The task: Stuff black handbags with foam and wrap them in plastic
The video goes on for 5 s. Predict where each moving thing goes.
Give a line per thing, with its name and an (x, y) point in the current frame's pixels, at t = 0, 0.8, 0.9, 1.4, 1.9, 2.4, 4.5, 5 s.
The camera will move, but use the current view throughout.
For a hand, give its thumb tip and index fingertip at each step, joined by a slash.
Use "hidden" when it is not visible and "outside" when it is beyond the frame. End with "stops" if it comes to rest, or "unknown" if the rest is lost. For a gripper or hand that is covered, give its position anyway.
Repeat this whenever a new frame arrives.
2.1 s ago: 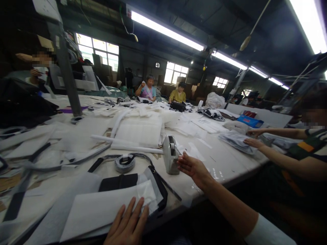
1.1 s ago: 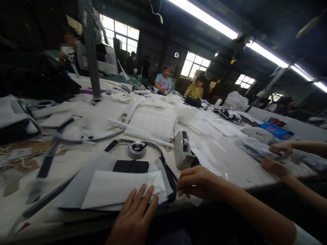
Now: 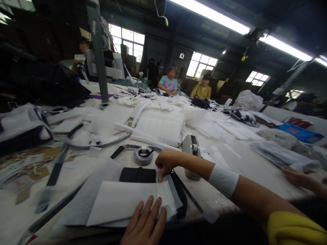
black handbag with white foam wrap: (128, 197) (128, 197) (128, 197) (136, 192) (146, 195) (147, 195) hidden hidden
piece of clear tape: (160, 187) (162, 188) (163, 194) hidden hidden hidden hidden hidden
left hand: (151, 224)/(165, 211) (149, 229)/(167, 210) (149, 231)/(168, 210) (114, 219)/(138, 202) (123, 240)/(135, 211) (121, 236)/(134, 211) unknown
right hand: (160, 181)/(163, 170) (167, 185)/(163, 178) (168, 233)/(164, 197) (181, 209)/(168, 202) (190, 203)/(178, 197) (160, 215)/(147, 204) (221, 176)/(221, 174) (230, 171)/(227, 165)

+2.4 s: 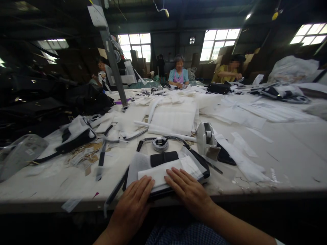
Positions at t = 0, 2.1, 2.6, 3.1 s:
black handbag with white foam wrap: (165, 173) hidden hidden (155, 161)
white tissue paper strip: hidden (246, 167) (250, 165) (206, 195)
right hand: (176, 187)/(164, 178) (242, 160)/(242, 159) (250, 154)/(248, 148) (208, 189)/(202, 173)

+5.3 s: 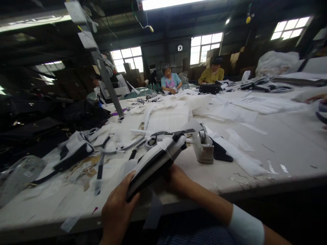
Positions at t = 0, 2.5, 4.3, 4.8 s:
black handbag with white foam wrap: (154, 163) (155, 176) hidden hidden
white tissue paper strip: (154, 210) (139, 156) (143, 160) (142, 158)
left hand: (133, 189)/(132, 172) (142, 198)/(153, 185) unknown
right hand: (161, 176)/(154, 170) (133, 157)/(136, 153) (141, 169)/(145, 162) (140, 164)/(142, 163)

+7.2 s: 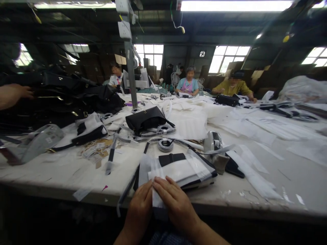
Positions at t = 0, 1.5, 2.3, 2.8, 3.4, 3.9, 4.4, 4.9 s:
white tissue paper strip: (158, 194) (162, 217) (161, 202) (161, 191) (162, 212) (160, 207) (162, 225) (159, 206)
right hand: (165, 196)/(153, 185) outside (174, 236)/(169, 213) (177, 225)/(168, 217) (171, 221)/(168, 204) (169, 219)/(158, 213) (168, 224)/(159, 225) (170, 233)/(161, 230)

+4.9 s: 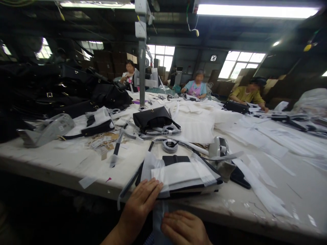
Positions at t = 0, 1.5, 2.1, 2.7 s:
white tissue paper strip: (161, 204) (159, 180) (160, 177) (159, 171)
left hand: (155, 196)/(162, 185) (159, 184)/(153, 166) (152, 177)/(155, 165) (154, 181)/(163, 178)
right hand: (170, 232)/(161, 228) (162, 175)/(164, 180) (165, 173)/(166, 176) (165, 172)/(164, 167)

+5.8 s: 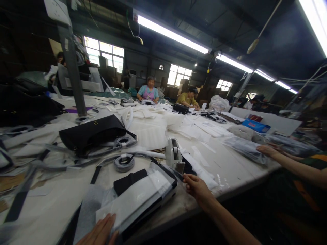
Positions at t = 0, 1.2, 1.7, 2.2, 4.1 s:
right hand: (183, 174)/(182, 177) outside unknown

